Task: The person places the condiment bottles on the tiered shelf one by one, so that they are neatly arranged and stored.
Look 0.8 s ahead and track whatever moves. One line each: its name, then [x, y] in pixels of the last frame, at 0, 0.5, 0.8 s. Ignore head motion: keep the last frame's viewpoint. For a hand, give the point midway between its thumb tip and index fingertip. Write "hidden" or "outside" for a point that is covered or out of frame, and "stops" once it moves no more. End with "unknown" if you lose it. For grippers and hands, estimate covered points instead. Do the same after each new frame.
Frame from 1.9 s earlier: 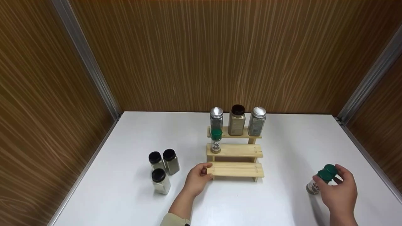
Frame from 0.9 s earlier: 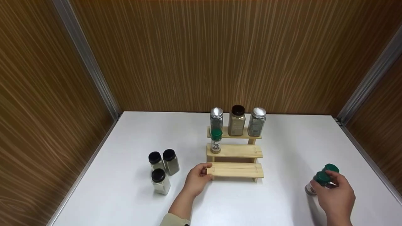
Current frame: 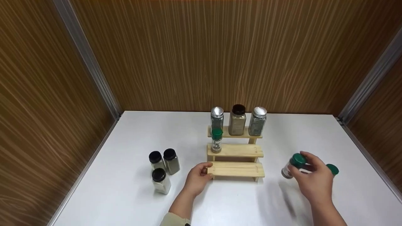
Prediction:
green-capped spice bottle: [293, 166] [270, 149] [260, 143]
right hand: [299, 157] [275, 140] [265, 135]

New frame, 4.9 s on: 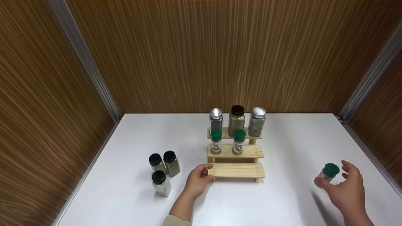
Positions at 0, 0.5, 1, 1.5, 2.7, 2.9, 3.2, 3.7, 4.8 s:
green-capped spice bottle: [327, 175] [326, 174] [326, 175] [320, 171] [281, 144] [274, 141] [265, 141] [258, 141] [258, 142]
right hand: [334, 168] [331, 169] [335, 168] [329, 164] [287, 136] [279, 133] [271, 132] [263, 133] [274, 146]

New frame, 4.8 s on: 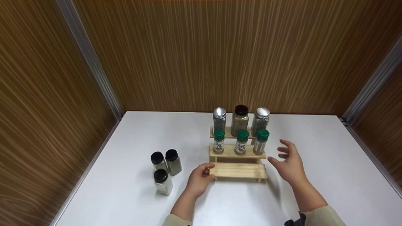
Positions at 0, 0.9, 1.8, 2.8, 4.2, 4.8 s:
left hand: [219, 169] [218, 169] [217, 168] [193, 153] [169, 168] [169, 173]
right hand: [278, 147] [270, 164] [266, 167] stops

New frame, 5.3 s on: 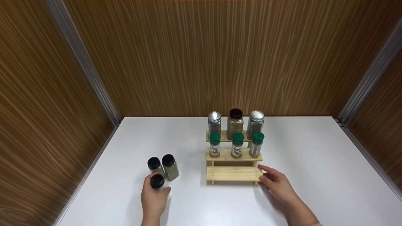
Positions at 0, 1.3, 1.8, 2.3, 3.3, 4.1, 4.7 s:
black-capped jar of white powder: [159, 186] [171, 176] [189, 164] [205, 162] [215, 165] stops
left hand: [166, 178] [178, 170] [196, 158] [213, 157] [223, 160] stops

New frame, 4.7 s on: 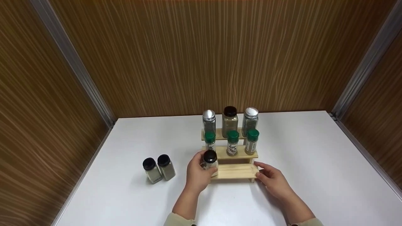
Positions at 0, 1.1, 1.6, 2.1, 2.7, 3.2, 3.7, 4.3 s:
left hand: [216, 157] [206, 158] [189, 154] [177, 155] [176, 155] [176, 155] [177, 157] [175, 159]

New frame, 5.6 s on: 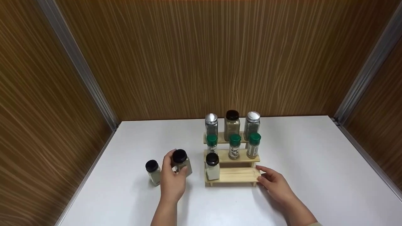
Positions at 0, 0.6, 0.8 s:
black-capped jar of gray-brown spice: [182, 163] [197, 151] [206, 149]
left hand: [184, 157] [199, 145] [208, 141]

